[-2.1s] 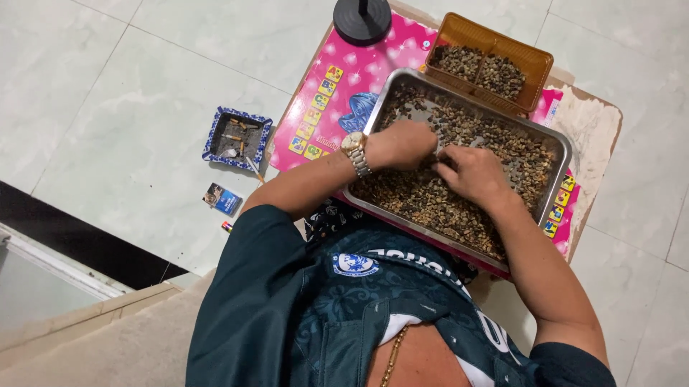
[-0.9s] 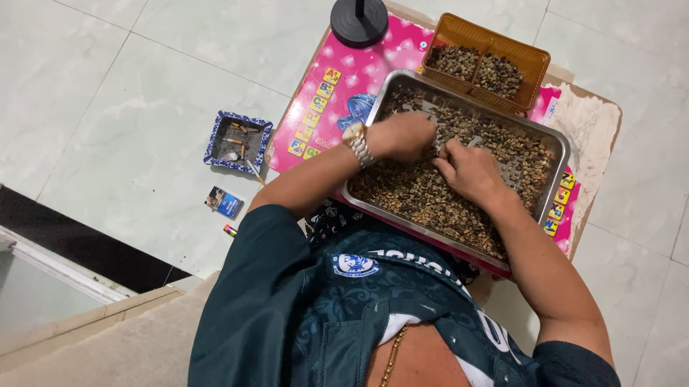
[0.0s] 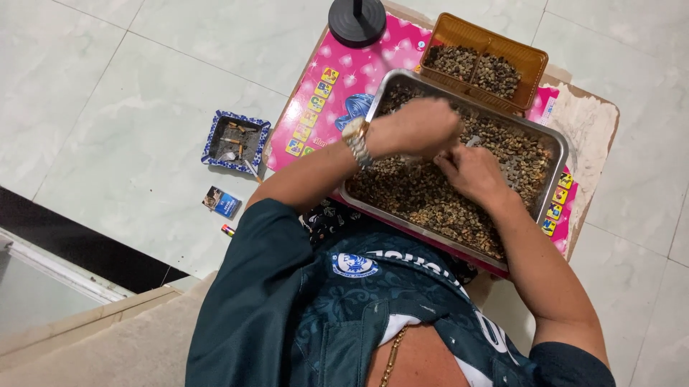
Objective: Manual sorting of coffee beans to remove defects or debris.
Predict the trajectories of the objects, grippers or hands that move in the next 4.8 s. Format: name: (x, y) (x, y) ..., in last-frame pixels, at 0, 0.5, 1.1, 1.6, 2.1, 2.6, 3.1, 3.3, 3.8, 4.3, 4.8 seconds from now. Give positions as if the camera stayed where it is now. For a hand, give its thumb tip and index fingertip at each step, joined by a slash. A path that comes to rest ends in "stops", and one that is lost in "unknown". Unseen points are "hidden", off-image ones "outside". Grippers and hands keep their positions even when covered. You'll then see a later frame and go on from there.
coffee bean: hidden hidden (455, 149) (509, 50) hidden hidden hidden hidden hidden hidden hidden
coffee bean: hidden hidden hidden hidden hidden (460, 181) (458, 173) (475, 147) hidden hidden hidden
left hand: (450, 140)/(442, 138) (473, 76)/(464, 84) (446, 120)/(436, 120) (440, 155)/(433, 141) (434, 170)/(430, 164) (438, 147)/(430, 151) (484, 51)/(486, 44) (456, 87)/(454, 90) (409, 183)/(402, 163) (421, 160)/(419, 164) (427, 141)/(428, 147)
right hand: (443, 160)/(450, 160) (444, 157)/(452, 153) (453, 147)/(459, 152) (511, 53)/(511, 51) (472, 153)/(475, 146) (465, 183)/(469, 182) (464, 174)/(465, 170) (479, 146)/(475, 146) (521, 59)/(520, 32) (459, 159)/(461, 144) (459, 180)/(461, 182)

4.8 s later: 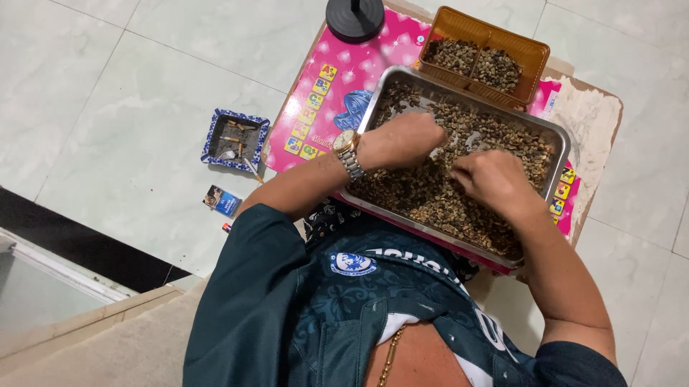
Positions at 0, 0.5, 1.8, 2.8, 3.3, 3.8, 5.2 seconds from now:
left hand: (427, 137)/(428, 143) (499, 38)/(497, 51) (443, 118)/(438, 126) (414, 178)/(406, 165) (422, 163)/(415, 162) (473, 61)/(467, 78) (428, 168)/(424, 173)
right hand: (460, 176)/(462, 178) (458, 167)/(454, 161) (454, 181)/(456, 171) (492, 85)/(494, 63) (451, 186)/(447, 174) (452, 181)/(452, 178) (461, 187)/(458, 185)

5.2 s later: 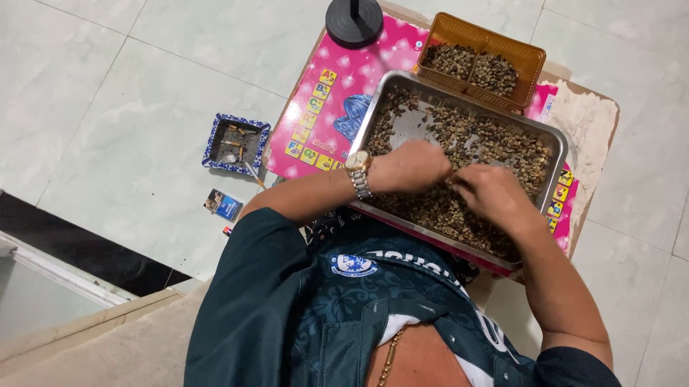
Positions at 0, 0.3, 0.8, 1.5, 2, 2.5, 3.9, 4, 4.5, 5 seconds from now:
coffee bean: hidden hidden hidden (455, 172) (463, 162) hidden hidden hidden hidden hidden
left hand: (430, 166)/(426, 172) (444, 153)/(432, 161) (431, 144)/(424, 150) (439, 143)/(436, 145) (478, 71)/(475, 63) (409, 175)/(409, 162) (429, 159)/(425, 149) (428, 186)/(427, 169) (436, 180)/(424, 175) (488, 71)/(483, 69)
right hand: (462, 185)/(459, 184) (473, 165)/(466, 161) (458, 179)/(464, 166) (461, 176)/(462, 177) (472, 169)/(461, 159) (506, 75)/(506, 52) (502, 90)/(496, 85) (504, 80)/(500, 67) (447, 184)/(450, 173) (445, 176)/(446, 172)

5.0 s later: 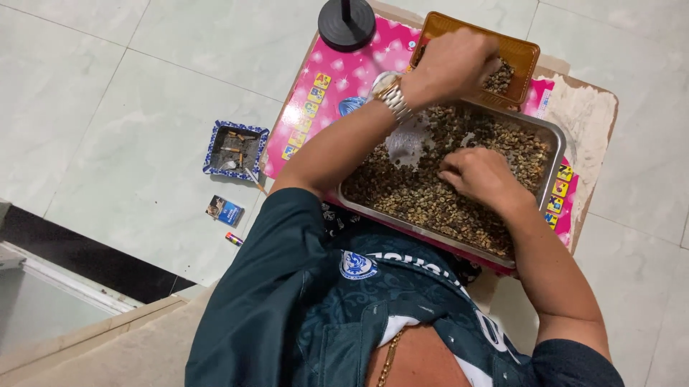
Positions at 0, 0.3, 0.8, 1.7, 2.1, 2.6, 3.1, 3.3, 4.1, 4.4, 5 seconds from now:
left hand: (486, 67)/(480, 64) (471, 101)/(464, 96) (430, 174)/(426, 172) (444, 127)/(440, 131) (436, 149)/(429, 150) (443, 121)/(443, 127) (438, 154)/(439, 148) (437, 153)/(432, 153) (451, 137)/(444, 147) (455, 124)/(445, 126) (492, 63)/(481, 66)
right hand: (446, 174)/(447, 170) (456, 164)/(447, 162) (449, 168)/(453, 166) (472, 134)/(463, 131) (452, 162)/(454, 158) (447, 168)/(449, 160) (475, 128)/(473, 137) (469, 144)/(467, 137) (461, 156)/(462, 149) (455, 163)/(456, 157) (437, 173)/(450, 157)

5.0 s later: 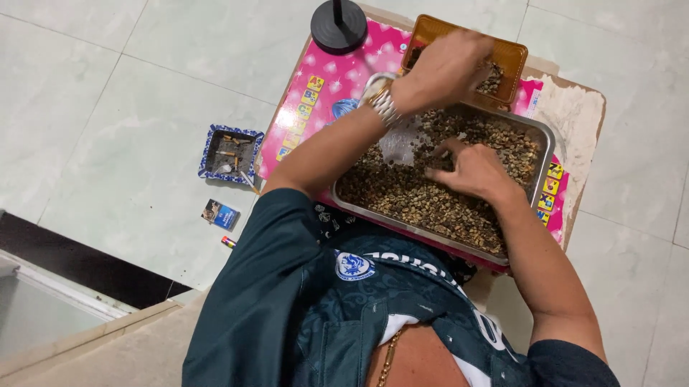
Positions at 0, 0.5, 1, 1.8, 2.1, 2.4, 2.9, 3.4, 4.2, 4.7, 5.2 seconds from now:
coffee bean: hidden hidden hidden hidden hidden hidden hidden hidden (452, 154) (447, 158) (491, 84)
left hand: (485, 64)/(474, 67) (415, 170)/(411, 165) (450, 90)/(451, 88) (394, 203)/(414, 176) (426, 164)/(429, 163) (444, 140)/(441, 141) (431, 140)/(427, 146) (428, 142)/(432, 145) (429, 133)/(435, 134) (459, 36)/(461, 44) (423, 120)/(429, 114)
right hand: (431, 174)/(444, 157) (441, 161)/(446, 159) (479, 96)/(485, 95) (450, 229)/(461, 191) (454, 177)/(458, 171) (461, 151)/(459, 145) (468, 148)/(457, 130) (449, 167)/(449, 148) (458, 156)/(452, 152) (455, 163)/(449, 156) (495, 89)/(486, 84)

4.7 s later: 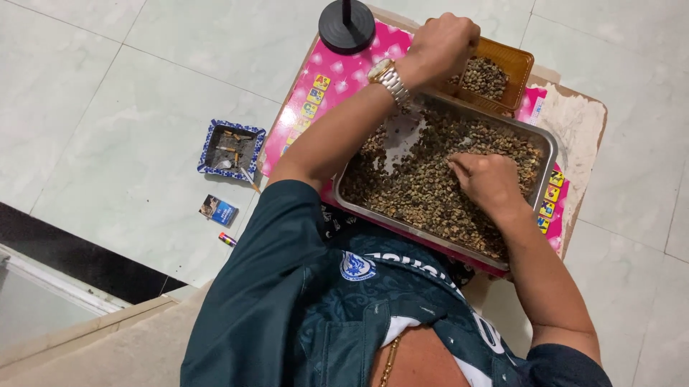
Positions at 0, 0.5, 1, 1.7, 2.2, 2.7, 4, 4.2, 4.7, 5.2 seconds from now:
coffee bean: (450, 160) (495, 88) hidden hidden hidden hidden hidden hidden hidden hidden
coffee bean: hidden hidden hidden hidden (443, 170) (502, 97) hidden hidden hidden hidden
left hand: (464, 41)/(466, 48) (427, 122)/(433, 117) (401, 171)/(399, 167) (428, 144)/(418, 149) (459, 55)/(458, 59) (425, 139)/(418, 138) (419, 162)/(413, 166) (419, 163)/(417, 163) (421, 162)/(413, 166) (426, 149)/(418, 156)
right hand: (457, 165)/(452, 158) (498, 93)/(489, 88) (470, 126)/(466, 123) (441, 183)/(444, 184) (447, 176)/(450, 174) (506, 99)/(499, 96) (444, 192)/(444, 187) stops

